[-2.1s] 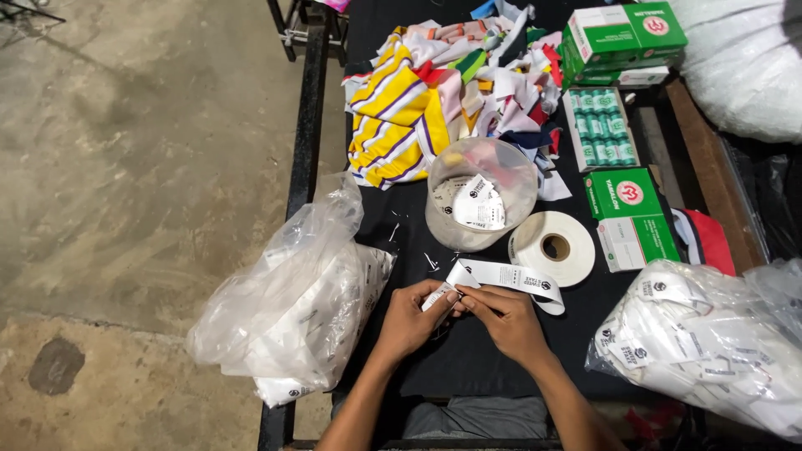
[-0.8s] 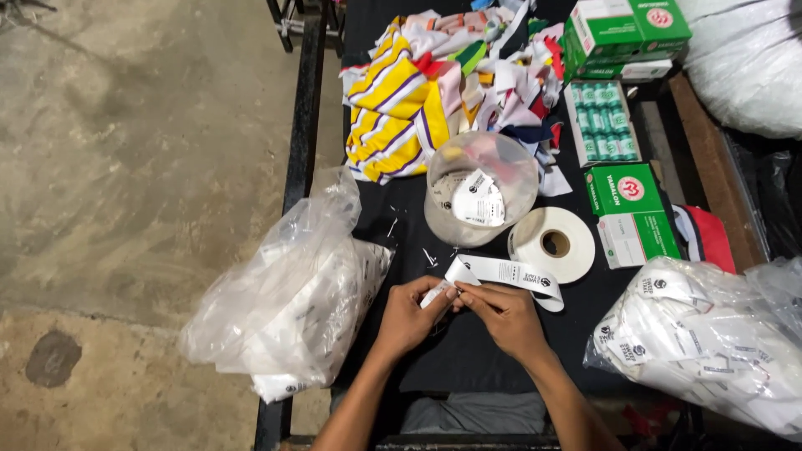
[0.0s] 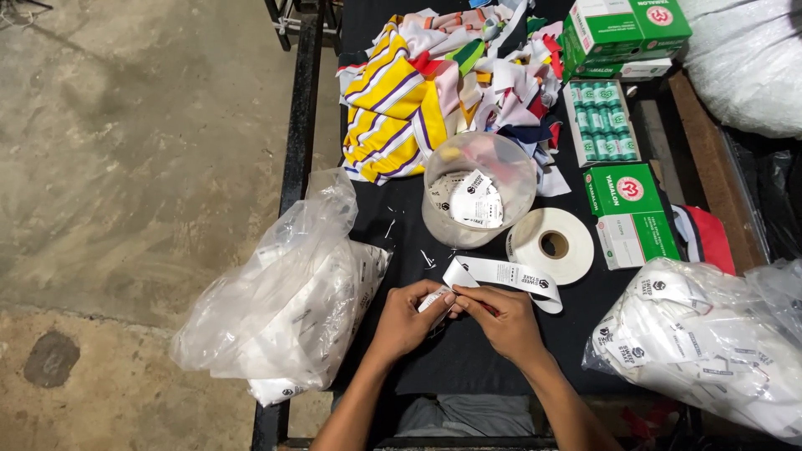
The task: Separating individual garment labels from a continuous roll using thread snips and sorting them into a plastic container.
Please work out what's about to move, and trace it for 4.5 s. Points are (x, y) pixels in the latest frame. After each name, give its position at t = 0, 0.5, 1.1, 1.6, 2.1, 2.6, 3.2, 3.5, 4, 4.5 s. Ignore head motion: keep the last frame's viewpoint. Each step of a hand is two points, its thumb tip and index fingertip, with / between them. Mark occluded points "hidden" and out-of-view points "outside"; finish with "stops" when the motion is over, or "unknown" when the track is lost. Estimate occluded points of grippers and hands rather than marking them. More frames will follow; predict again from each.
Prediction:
single white garment label: (434, 299) (434, 300) (434, 301) (435, 301) (435, 302) (435, 303) (441, 314) stops

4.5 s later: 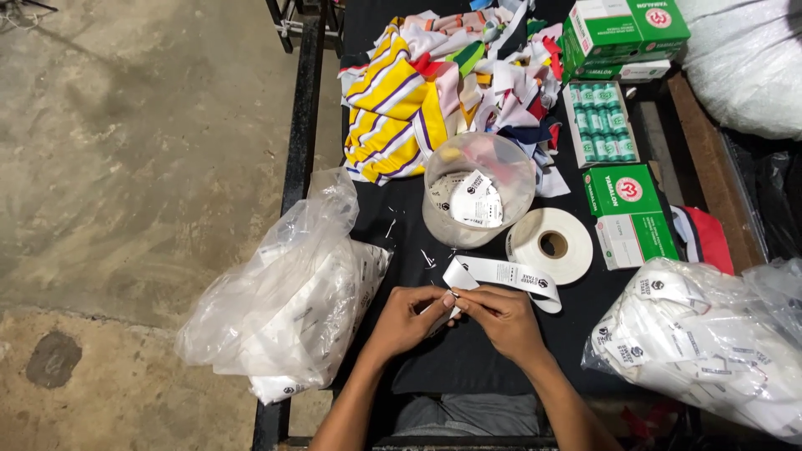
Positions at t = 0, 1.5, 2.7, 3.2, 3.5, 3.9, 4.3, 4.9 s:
red and green thread snips: hidden (477, 302) hidden (467, 291) (465, 296) (461, 291) stops
left hand: (455, 300)/(464, 301) (451, 309)/(459, 314) (458, 311)/(456, 309) (444, 292)/(448, 290) (442, 290)/(444, 290) (445, 290)/(448, 292) (448, 292)/(453, 292) (452, 296)/(455, 294)
right hand: (459, 301)/(449, 291) (469, 297)/(460, 283) (457, 303)/(455, 309) (474, 294)/(454, 284) (461, 301)/(452, 276) (460, 301)/(449, 278) (457, 302)/(448, 279) (457, 297)/(445, 283)

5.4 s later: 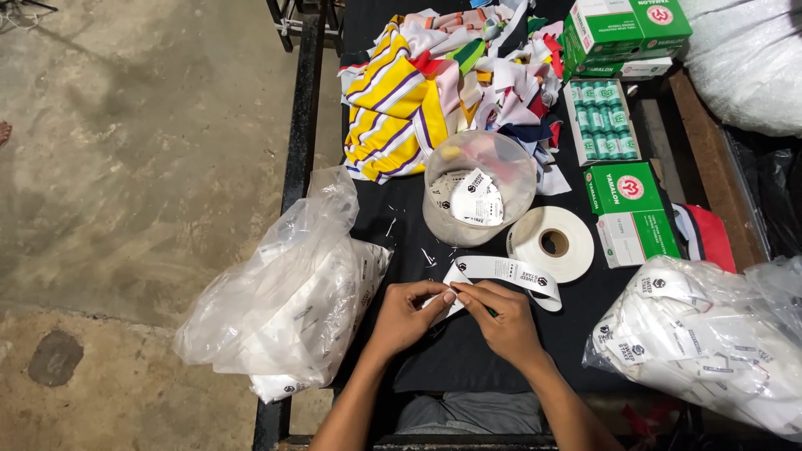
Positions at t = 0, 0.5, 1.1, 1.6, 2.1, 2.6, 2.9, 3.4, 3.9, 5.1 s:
red and green thread snips: (471, 298) (482, 302) (462, 335) (475, 346) stops
white printed label strip from the roll: (500, 268) (501, 269) (499, 269) (501, 271) (472, 284) (492, 274) (490, 275) (475, 293) (448, 271) (454, 290)
single white garment label: (440, 306) (440, 292) (431, 291) (452, 305) (495, 265) (452, 154) (464, 200) (474, 197) stops
left hand: (454, 296)/(457, 292) (435, 279)/(436, 279) (423, 279)/(424, 277) (436, 282)/(438, 283) (437, 282)/(442, 279) (449, 296)/(456, 280) (447, 298)/(460, 281) (430, 278)/(430, 254) (423, 273)/(422, 254) (424, 296)/(435, 266)
right hand: (460, 293)/(447, 281) (462, 297)/(459, 280) (452, 314)/(450, 299) (456, 308)/(459, 313) (503, 279)/(505, 288) (471, 173)/(463, 168) (459, 207)/(458, 198) (501, 232)/(495, 247) (455, 287)/(448, 270) (476, 292)/(463, 269)

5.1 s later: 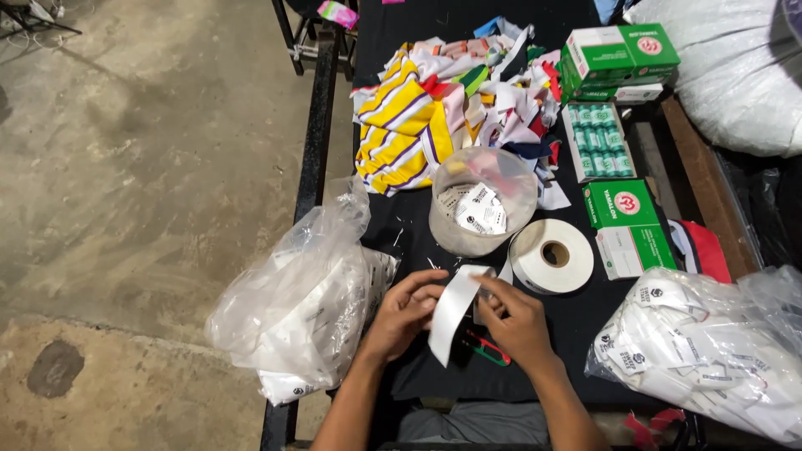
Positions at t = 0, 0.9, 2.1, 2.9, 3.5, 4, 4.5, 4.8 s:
red and green thread snips: (487, 350) hidden (506, 360) (494, 297) stops
white printed label strip from the roll: (461, 296) (454, 313) (443, 305) stops
left hand: (433, 301)/(443, 274) (449, 293)/(449, 275) (448, 294)/(445, 269) (449, 304)/(448, 275) (457, 307)/(461, 286) stops
right hand: (482, 299)/(470, 275) (452, 316)/(449, 288) (503, 345)/(484, 340) (480, 299)/(467, 289) (478, 302)/(461, 299) stops

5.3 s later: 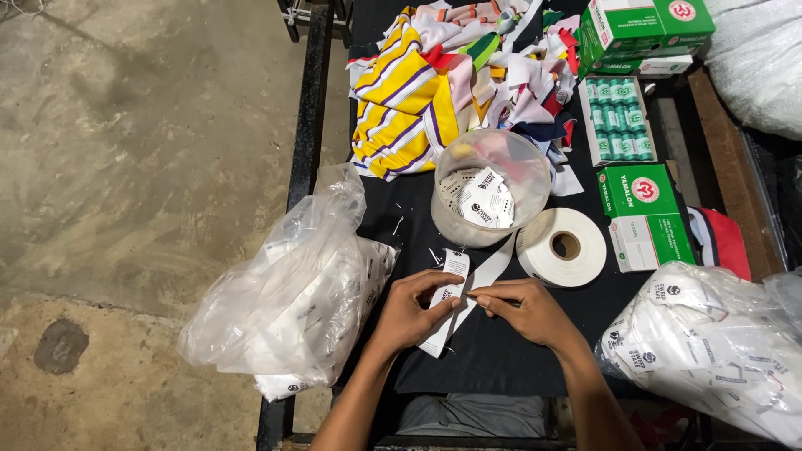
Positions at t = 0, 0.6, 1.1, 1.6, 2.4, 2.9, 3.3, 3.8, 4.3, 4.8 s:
red and green thread snips: (497, 299) (497, 298) (497, 298) (497, 299) (497, 301) (496, 302) (497, 301) (506, 299) (462, 299) (434, 295)
white printed label strip from the roll: (447, 304) (449, 305) (448, 304) (449, 306) (449, 307) (451, 308) (450, 308) (448, 305) (467, 264) (469, 301)
left hand: (459, 301)/(464, 281) (461, 304)/(464, 283) (459, 302)/(462, 282) (460, 304)/(463, 284) (462, 306)/(465, 286) (462, 308)/(467, 288) (461, 309)/(465, 287) (452, 290)/(460, 277) (462, 292)/(474, 291) (437, 269)/(451, 287)
right hand: (480, 297)/(464, 293) (479, 296)/(462, 292) (479, 296)/(464, 290) (479, 297)/(463, 291) (480, 298)/(464, 291) (480, 299)/(465, 293) (480, 299)/(465, 293) (487, 300)/(471, 287) (481, 293)/(474, 275) (492, 288)/(494, 287)

